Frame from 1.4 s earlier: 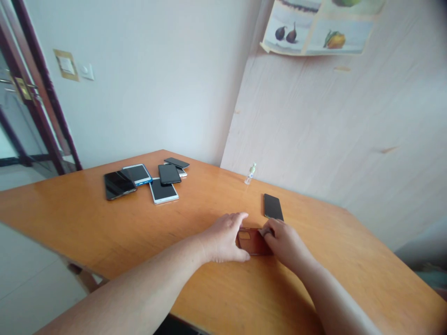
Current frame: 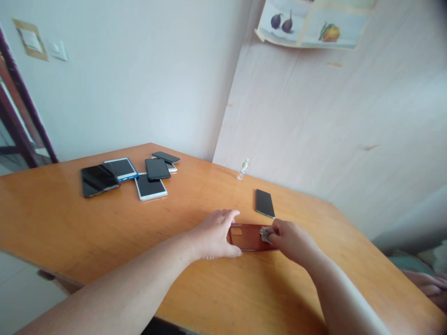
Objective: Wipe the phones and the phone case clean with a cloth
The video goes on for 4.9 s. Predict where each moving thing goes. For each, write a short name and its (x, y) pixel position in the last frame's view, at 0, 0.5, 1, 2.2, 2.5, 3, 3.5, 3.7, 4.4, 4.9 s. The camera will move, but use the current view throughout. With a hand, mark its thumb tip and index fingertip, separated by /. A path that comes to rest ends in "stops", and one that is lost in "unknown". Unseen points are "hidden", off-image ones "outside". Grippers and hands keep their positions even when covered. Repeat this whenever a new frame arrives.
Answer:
reddish-brown phone case: (252, 237) (254, 239) (248, 234) (242, 230) (228, 220) (229, 222) (239, 228) stops
small grey cleaning cloth: (266, 234) (264, 233) (257, 235) (247, 222) (264, 227) (267, 234) (234, 228) (245, 234) stops
left hand: (239, 255)/(241, 216) (236, 250)/(240, 217) (231, 228)/(240, 221) (241, 223)/(245, 228) (263, 231)/(268, 232) (264, 236)/(268, 239) (224, 223)/(231, 227) (234, 230)/(241, 234) stops
right hand: (273, 236)/(274, 239) (269, 225)/(271, 234) (271, 232)/(269, 232) (266, 231)/(265, 231) stops

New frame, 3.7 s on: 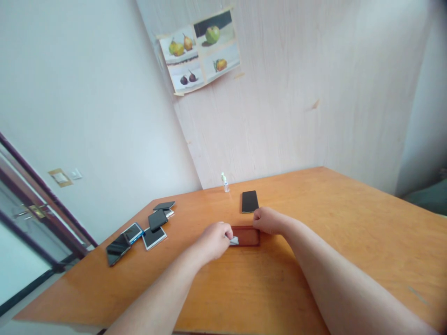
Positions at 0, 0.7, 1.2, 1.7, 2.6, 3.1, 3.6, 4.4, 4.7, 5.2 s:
reddish-brown phone case: (239, 235) (241, 235) (240, 236) (257, 238) (237, 234) (237, 234) (243, 234) (247, 235) stops
small grey cleaning cloth: (233, 240) (234, 239) (235, 238) (249, 241) (227, 228) (241, 221) (245, 221) (246, 220) (249, 232) (246, 228)
left hand: (224, 241)/(231, 242) (225, 240)/(232, 241) (226, 241)/(232, 242) (246, 242)/(252, 242) (227, 222)/(225, 221) (208, 215)/(209, 218) (224, 251)/(221, 230) (229, 247)/(222, 222) (226, 256)/(223, 230) (229, 256)/(225, 232)
right hand: (257, 227)/(258, 228) (257, 227)/(257, 229) (257, 227)/(258, 229) (256, 226)/(257, 227) (236, 215)/(236, 211) (244, 213)/(241, 213) (247, 214)/(245, 215) (250, 212)/(249, 215) (249, 227)/(251, 227) (250, 225)/(253, 231)

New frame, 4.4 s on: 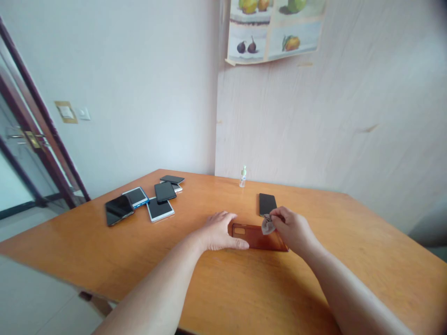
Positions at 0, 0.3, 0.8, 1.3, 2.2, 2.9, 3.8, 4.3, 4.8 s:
reddish-brown phone case: (257, 237) (257, 238) (259, 240) (281, 234) (260, 242) (263, 241) stops
small grey cleaning cloth: (268, 224) (267, 237) (263, 232) (239, 233) (259, 231) (272, 232) (279, 240) (270, 233) (279, 236)
left hand: (247, 247)/(238, 217) (240, 254)/(238, 226) (243, 256)/(240, 229) (248, 258)/(240, 234) (248, 260)/(242, 231) stops
right hand: (275, 217)/(270, 219) (268, 232)/(269, 232) (268, 230)/(269, 236) (242, 233)/(240, 237) (263, 229)/(264, 234) (276, 233)/(276, 236) (289, 240)/(288, 241) (278, 236)/(274, 235) (282, 232)/(281, 235)

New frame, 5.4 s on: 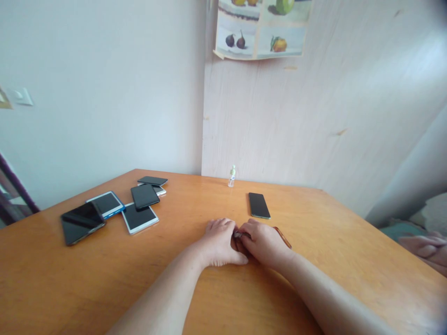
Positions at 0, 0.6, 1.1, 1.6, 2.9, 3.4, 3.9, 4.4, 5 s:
reddish-brown phone case: (279, 235) (274, 234) (258, 242) (258, 242) (260, 242) (280, 236) (253, 245) (260, 242) (260, 242)
small grey cleaning cloth: (237, 235) (242, 244) (264, 235) (264, 233) (268, 232) (237, 235) (254, 235) (264, 234) (266, 238)
right hand: (244, 236)/(242, 239) (249, 247)/(246, 249) (270, 241)/(270, 243) (273, 237)/(270, 236) (273, 231)/(276, 237) (242, 237)/(241, 242) (260, 237)/(260, 240) (269, 235)/(270, 238) (271, 241)/(274, 244)

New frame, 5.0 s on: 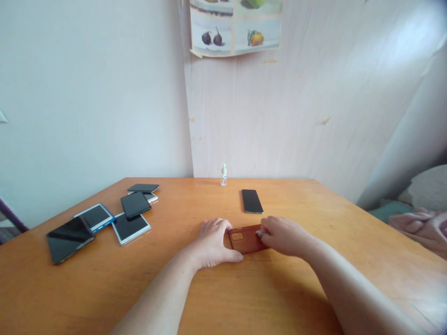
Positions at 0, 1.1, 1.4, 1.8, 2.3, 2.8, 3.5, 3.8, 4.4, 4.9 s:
reddish-brown phone case: (253, 238) (252, 238) (252, 237) (253, 237) (243, 242) (243, 242) (271, 228) (254, 237) stops
small grey cleaning cloth: (259, 234) (259, 225) (233, 234) (265, 219) (243, 232) (243, 228) (234, 234) (264, 229) (260, 232) (258, 234)
right hand: (264, 235)/(268, 239) (263, 225)/(260, 226) (241, 234)/(238, 235) (271, 222)/(270, 224) (250, 235)/(250, 235) (249, 237)/(248, 239) (247, 241)/(248, 244) (273, 232)/(273, 233) (268, 232)/(270, 237) (267, 233)/(266, 235)

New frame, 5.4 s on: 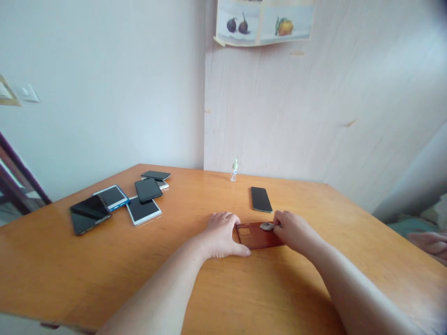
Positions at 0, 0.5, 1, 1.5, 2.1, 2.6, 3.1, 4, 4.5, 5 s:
reddish-brown phone case: (261, 235) (259, 237) (246, 230) (247, 230) (248, 233) (258, 237) (260, 236) (247, 233) (247, 233) (259, 236)
small grey cleaning cloth: (267, 226) (257, 226) (246, 239) (244, 240) (252, 239) (262, 230) (270, 226) (250, 240) (251, 242) (269, 236)
right hand: (277, 227)/(275, 229) (268, 224)/(266, 227) (257, 241)/(252, 241) (258, 241)/(255, 244) (262, 239)/(259, 240) (270, 228)/(267, 230) (276, 224)/(274, 225) (259, 240)/(257, 240) (259, 243)/(259, 245) (276, 238)/(276, 238)

